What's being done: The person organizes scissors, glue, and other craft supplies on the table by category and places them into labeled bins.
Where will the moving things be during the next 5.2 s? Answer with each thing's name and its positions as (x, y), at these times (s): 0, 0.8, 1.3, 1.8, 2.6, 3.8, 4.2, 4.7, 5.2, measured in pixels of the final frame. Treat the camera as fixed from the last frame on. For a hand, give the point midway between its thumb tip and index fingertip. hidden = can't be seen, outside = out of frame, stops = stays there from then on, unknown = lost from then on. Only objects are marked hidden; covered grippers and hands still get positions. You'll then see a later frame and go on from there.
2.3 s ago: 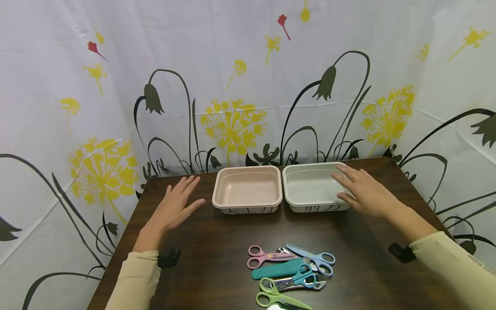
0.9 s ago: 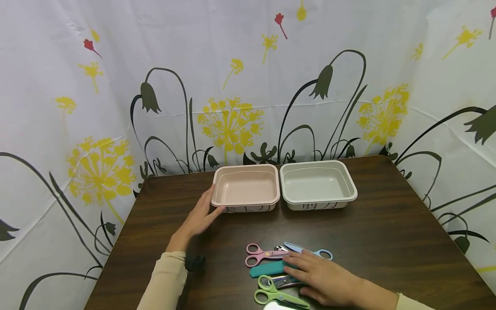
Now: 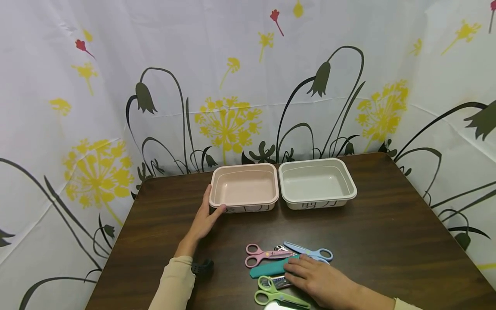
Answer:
teal-handled scissors: hidden hidden hidden (309, 221) (317, 197) hidden hidden hidden hidden
right hand: (283, 277) (285, 279) (292, 264) (301, 224) (308, 197) (303, 201) (304, 201) (306, 192) (302, 233)

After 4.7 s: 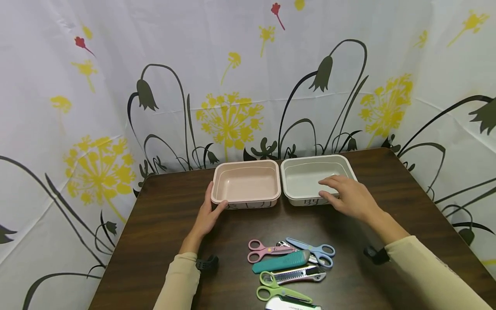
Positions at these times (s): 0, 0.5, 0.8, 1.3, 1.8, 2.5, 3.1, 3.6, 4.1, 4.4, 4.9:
light blue scissors: (312, 249) (312, 249) (312, 249) (311, 248) (311, 249) (317, 251) (319, 241) (319, 215) (319, 198) (319, 197) (321, 192)
right hand: (308, 188) (304, 229) (302, 250) (302, 255) (304, 254) (309, 255) (309, 243) (308, 219) (311, 200) (309, 197) (305, 190)

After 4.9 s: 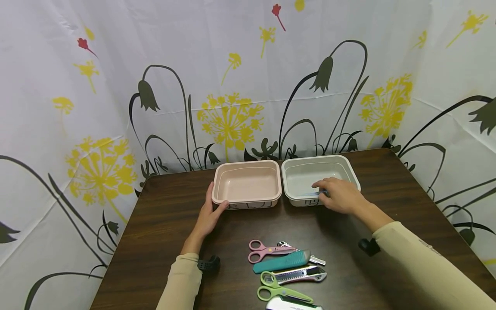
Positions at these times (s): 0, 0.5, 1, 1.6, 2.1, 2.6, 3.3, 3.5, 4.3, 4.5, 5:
pink scissors: (268, 251) (268, 251) (268, 251) (268, 251) (268, 251) (268, 251) (269, 249) (268, 249) (269, 253) (270, 253) (280, 233)
right hand: (306, 190) (305, 187) (307, 191) (316, 186) (293, 224) (268, 244) (261, 247) (261, 247) (264, 249) (265, 249) (273, 232)

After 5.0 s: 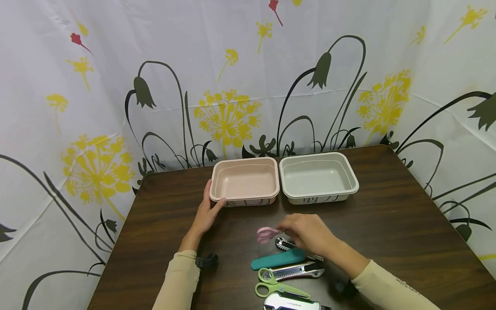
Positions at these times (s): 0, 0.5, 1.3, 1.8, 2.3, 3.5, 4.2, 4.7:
pink scissors: (277, 231) (299, 202) (314, 184) (312, 191) hidden hidden hidden hidden
right hand: (271, 230) (292, 200) (308, 184) (307, 188) (301, 192) (297, 198) (273, 274) (270, 288)

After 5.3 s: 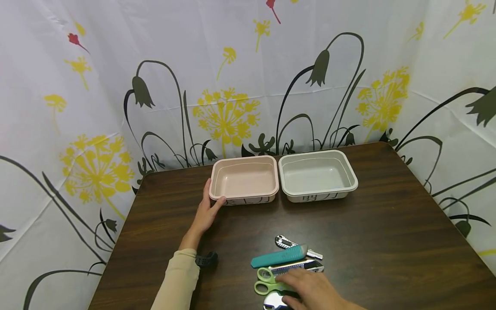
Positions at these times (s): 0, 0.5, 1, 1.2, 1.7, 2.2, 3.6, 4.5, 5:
green scissors: (277, 285) (278, 285) (279, 283) (279, 283) (285, 250) (299, 211) (310, 188) stops
right hand: (269, 285) (270, 284) (271, 281) (271, 278) (277, 247) (292, 210) (301, 186) (306, 187) (306, 183)

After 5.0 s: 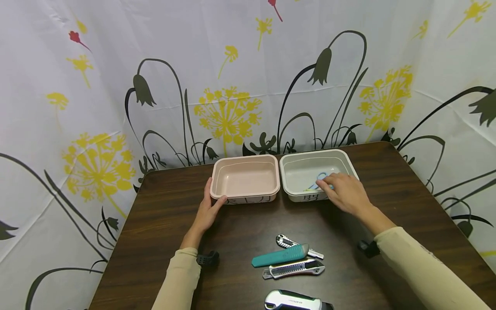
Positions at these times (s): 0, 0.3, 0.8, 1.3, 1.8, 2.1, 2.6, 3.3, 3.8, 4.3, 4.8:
large white and black utility knife: (297, 301) (297, 301) (297, 301) (297, 301) (288, 298) (288, 298) (288, 299) (277, 242) (267, 205) (267, 185) (261, 188)
right hand: (308, 183) (301, 191) (278, 259) (281, 302) (280, 303) (280, 303) (280, 304) (274, 244) (262, 206) (260, 185) (256, 190)

